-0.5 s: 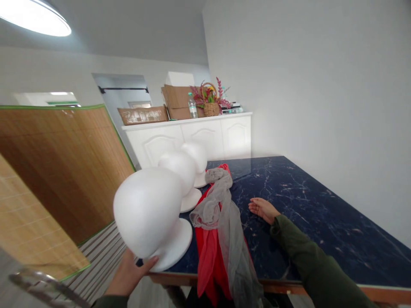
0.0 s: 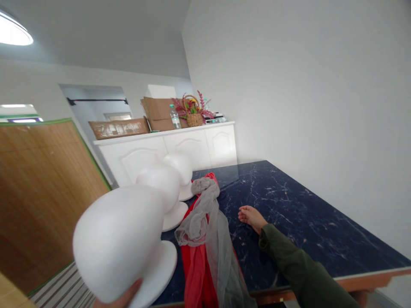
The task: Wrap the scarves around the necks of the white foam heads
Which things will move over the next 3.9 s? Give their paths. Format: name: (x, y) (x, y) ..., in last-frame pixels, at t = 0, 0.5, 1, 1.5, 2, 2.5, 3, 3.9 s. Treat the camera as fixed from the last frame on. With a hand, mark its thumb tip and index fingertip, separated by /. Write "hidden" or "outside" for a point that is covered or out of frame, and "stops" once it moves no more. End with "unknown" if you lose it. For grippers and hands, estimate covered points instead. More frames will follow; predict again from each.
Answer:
white foam head: (165, 215) (195, 189) (242, 178) stops
gray scarf: (211, 231) (211, 231) (211, 231) (211, 231) (209, 226) (198, 233) (206, 237) (219, 253)
right hand: (241, 210)/(240, 210) (249, 205)/(241, 204) (260, 194)/(259, 194) (261, 197)/(261, 197) (258, 203)/(262, 202) (219, 257)/(225, 245) (225, 231)/(223, 241) (234, 222)/(224, 230)

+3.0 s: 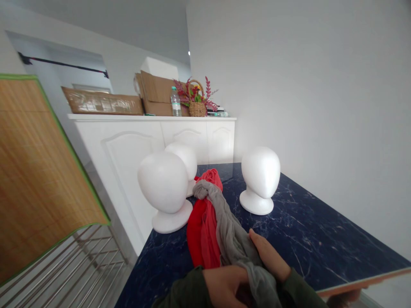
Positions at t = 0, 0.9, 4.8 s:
gray scarf: (234, 241) (248, 259) (303, 189)
left hand: outside/(278, 301) (233, 231)/(228, 225) (239, 176)/(244, 182)
right hand: (249, 233)/(244, 244) (260, 224)/(246, 232) unknown

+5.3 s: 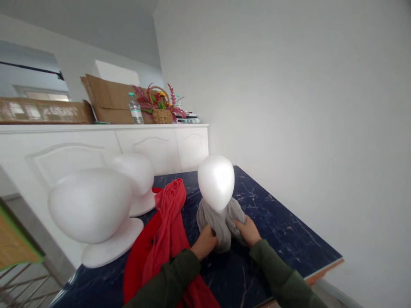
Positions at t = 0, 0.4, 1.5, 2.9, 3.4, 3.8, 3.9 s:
white foam head: (216, 187) (216, 187) (216, 187) (214, 176) (243, 163) (239, 161) (240, 160)
gray scarf: (220, 224) (215, 225) (211, 224) (217, 222) (230, 223) (236, 213) (236, 212)
left hand: (225, 237)/(228, 225) (224, 238)/(224, 220) (189, 213)/(191, 212) (207, 233)/(215, 218) (210, 229)/(215, 218) (213, 233)/(218, 223) (212, 233)/(217, 221)
right hand: (234, 221)/(234, 217) (227, 220)/(219, 223) (236, 214)/(235, 212) (232, 199)/(228, 200) (248, 188)/(243, 189) (250, 177)/(249, 179) (250, 179)/(251, 180)

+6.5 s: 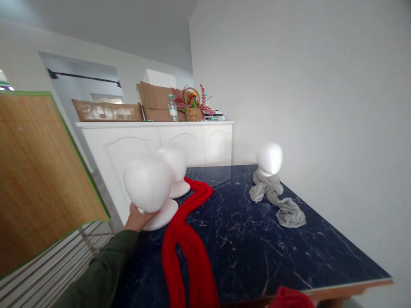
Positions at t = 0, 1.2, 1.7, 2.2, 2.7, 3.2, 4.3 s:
white foam head: (150, 190) hidden (218, 214) stops
coral pink scarf: hidden hidden hidden (207, 269) (225, 138) (196, 223) (213, 257)

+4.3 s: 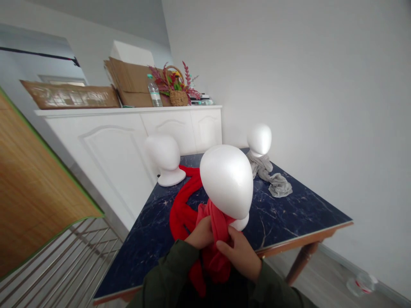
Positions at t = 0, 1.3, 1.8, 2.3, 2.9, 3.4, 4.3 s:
white foam head: (227, 185) (227, 185) (236, 170) (266, 162) (279, 154) stops
coral pink scarf: (217, 228) (219, 213) (224, 210) (255, 196) (266, 176) (262, 177) (262, 177)
red scarf: (182, 214) (182, 214) (182, 214) (182, 214) (182, 214) (191, 215) (229, 182)
left hand: (213, 217)/(215, 207) (204, 205)/(204, 200) (206, 209)/(207, 203) (211, 212)/(213, 203) (210, 212)/(213, 204) (190, 205)/(180, 195) (178, 184)/(169, 180)

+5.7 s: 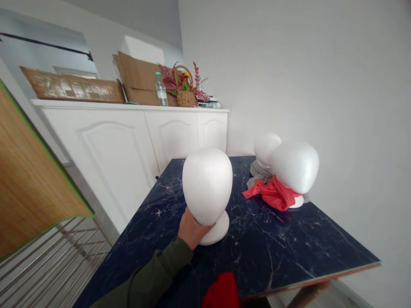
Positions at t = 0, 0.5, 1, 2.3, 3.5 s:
white foam head: (207, 192) (206, 200) stops
red scarf: hidden hidden outside (162, 174) (238, 224)

